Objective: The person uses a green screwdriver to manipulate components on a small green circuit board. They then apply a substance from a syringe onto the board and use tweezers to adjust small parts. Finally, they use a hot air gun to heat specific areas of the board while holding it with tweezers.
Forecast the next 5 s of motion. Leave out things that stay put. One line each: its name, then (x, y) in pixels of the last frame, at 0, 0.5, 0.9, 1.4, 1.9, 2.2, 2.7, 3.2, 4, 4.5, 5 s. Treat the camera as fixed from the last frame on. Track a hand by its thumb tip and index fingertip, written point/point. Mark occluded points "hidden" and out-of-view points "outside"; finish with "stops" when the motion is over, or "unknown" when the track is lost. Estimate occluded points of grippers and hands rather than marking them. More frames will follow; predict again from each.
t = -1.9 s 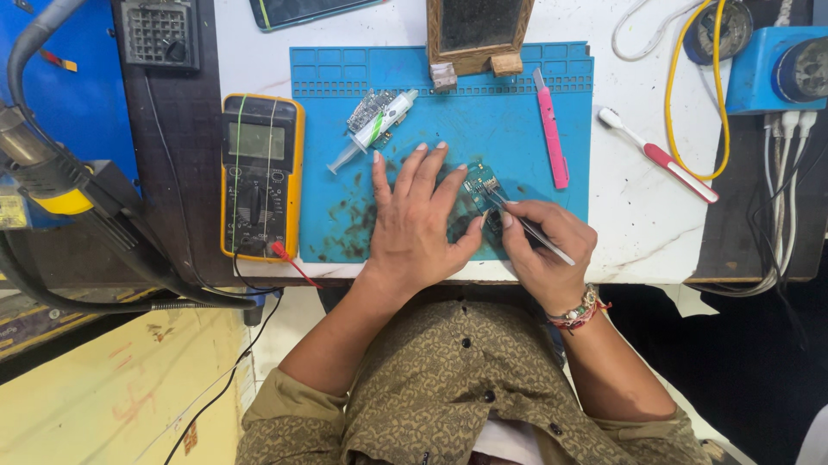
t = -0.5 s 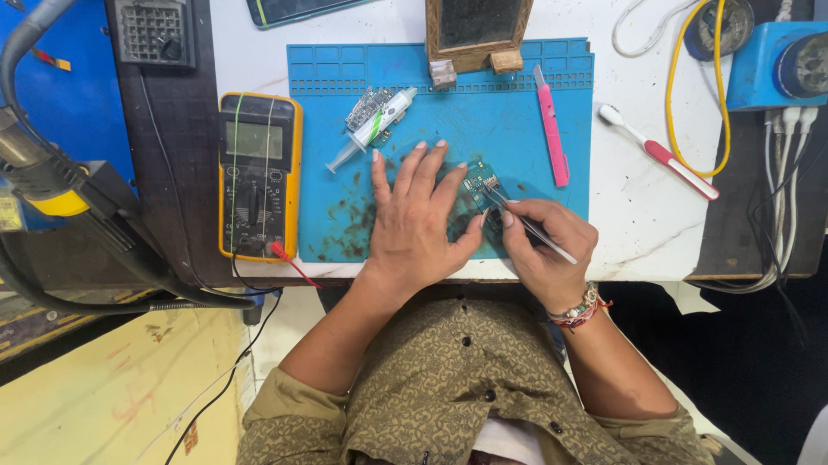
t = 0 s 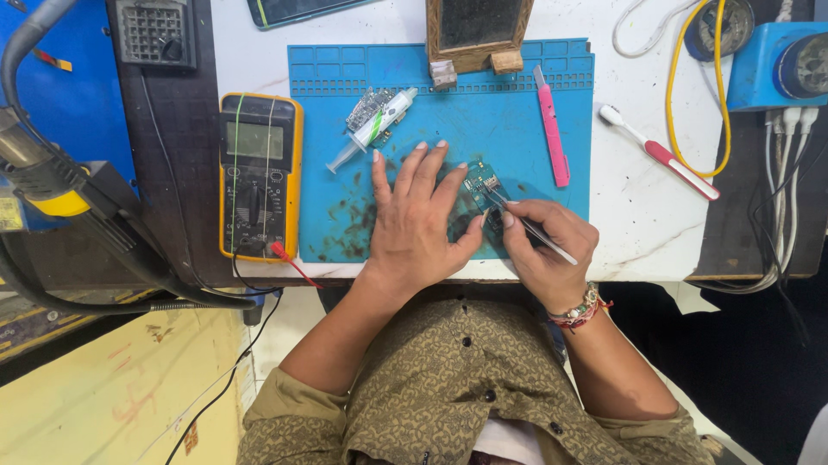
black and yellow hot air gun: (65, 204) (65, 204) (65, 204) (65, 204) (65, 204) (65, 204) (65, 204) (65, 204) (65, 204) (56, 204) outside

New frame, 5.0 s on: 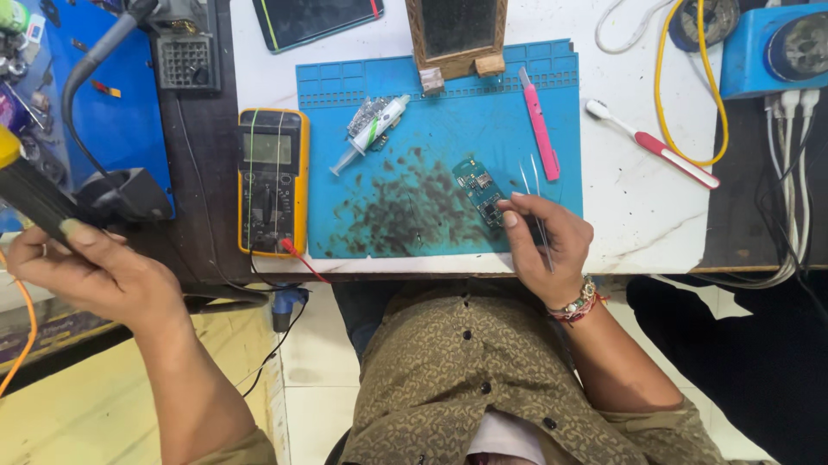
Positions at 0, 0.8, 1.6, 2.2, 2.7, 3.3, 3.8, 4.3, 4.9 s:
metal tweezers: (538, 214) hidden (534, 204) (534, 204) (528, 211) (522, 220) (515, 223) stops
black and yellow hot air gun: (15, 168) (436, 198) (401, 209) (404, 206) (407, 210) stops
left hand: (82, 235)/(64, 234) (432, 340)/(416, 301) (363, 205)/(360, 221) (373, 213)/(368, 228) (386, 216)/(381, 234) stops
right hand: (512, 211)/(516, 197) (399, 240)/(390, 225) (490, 222)/(514, 186) (491, 221)/(513, 185) (517, 218)/(536, 182) (508, 209)/(513, 198) (499, 212)/(507, 206) stops

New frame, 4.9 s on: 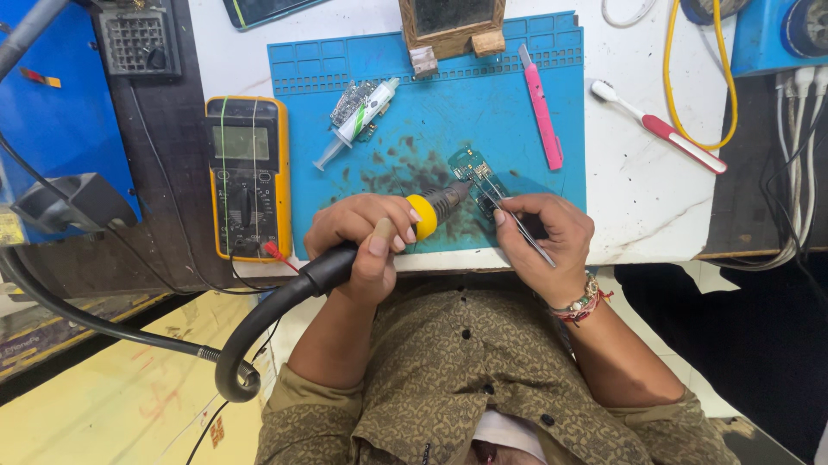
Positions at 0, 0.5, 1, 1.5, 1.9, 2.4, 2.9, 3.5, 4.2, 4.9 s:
black and yellow hot air gun: (410, 222) (405, 218) (406, 219) (399, 218) (396, 219) (393, 221) (393, 226) stops
left hand: (383, 228)/(378, 245) (368, 225)/(366, 239) (370, 227)/(368, 241) (357, 226)/(357, 239) (352, 224)/(354, 237) (353, 225)/(357, 238) (361, 229)/(362, 245) (363, 232)/(364, 247) stops

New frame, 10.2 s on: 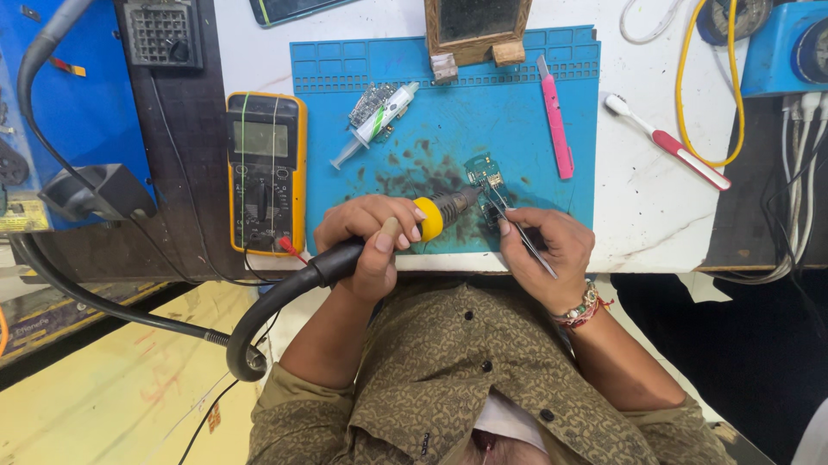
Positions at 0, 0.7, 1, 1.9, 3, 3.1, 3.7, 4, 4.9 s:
metal tweezers: (520, 230) (520, 230) (522, 231) (523, 230) (520, 241) (520, 236) (531, 226) (537, 221) (538, 221)
black and yellow hot air gun: (417, 222) (417, 222) (416, 222) (418, 224) (24, 187) (57, 183) (65, 190) stops
left hand: (388, 226)/(384, 245) (388, 227)/(384, 246) (389, 227)/(383, 245) (390, 228)/(386, 246) (20, 274)/(69, 232) (43, 268)/(74, 228) (164, 278)/(223, 259) (477, 257)/(450, 195) (486, 241)/(464, 173)
right hand: (508, 222)/(513, 213) (508, 221)/(514, 212) (510, 222)/(516, 213) (511, 222)/(517, 212) (507, 228)/(514, 218) (507, 231)/(513, 220) (617, 203)/(630, 190) (521, 217)/(527, 204) (515, 209)/(520, 198)

